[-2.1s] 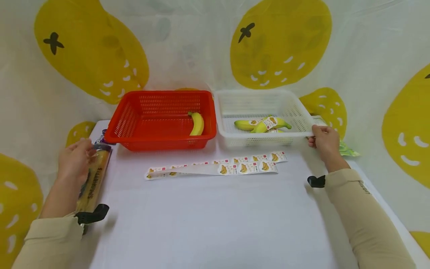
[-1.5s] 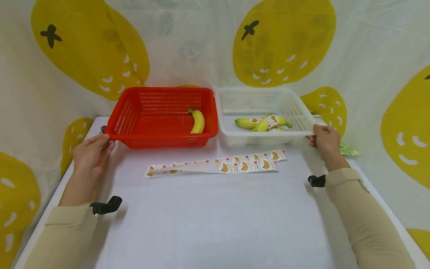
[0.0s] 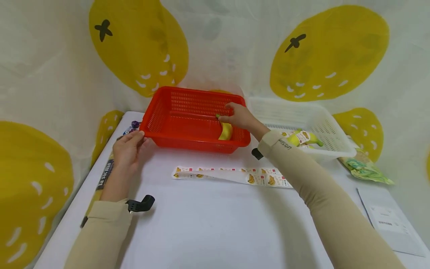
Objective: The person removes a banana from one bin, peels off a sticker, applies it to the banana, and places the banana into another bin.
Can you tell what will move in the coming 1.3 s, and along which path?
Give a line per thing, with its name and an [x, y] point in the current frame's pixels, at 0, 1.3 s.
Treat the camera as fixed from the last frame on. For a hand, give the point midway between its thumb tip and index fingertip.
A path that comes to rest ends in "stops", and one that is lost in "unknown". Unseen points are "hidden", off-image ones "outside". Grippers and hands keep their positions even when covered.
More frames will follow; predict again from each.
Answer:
right hand: [227, 113] [218, 125]

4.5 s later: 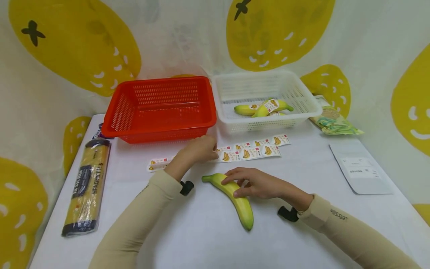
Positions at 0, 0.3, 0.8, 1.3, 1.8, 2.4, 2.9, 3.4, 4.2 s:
right hand: [233, 191] [233, 191] [233, 191] [237, 146] [234, 150] [234, 151] [234, 152] [233, 151] [235, 147]

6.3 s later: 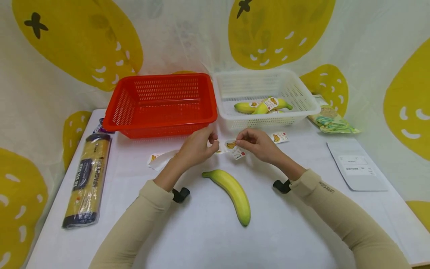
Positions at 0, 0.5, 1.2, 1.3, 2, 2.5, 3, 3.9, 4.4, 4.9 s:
white sticker with banana picture: [235, 150] [233, 156] [231, 155] [230, 154] [236, 168] [232, 183] stops
left hand: [221, 142] [234, 151] [231, 150] [229, 150] [236, 162] [230, 178] [229, 176] [234, 182] stops
right hand: [241, 143] [239, 148] [249, 150] [252, 153] [250, 179] [247, 194] [247, 194] [242, 190] [244, 191] unknown

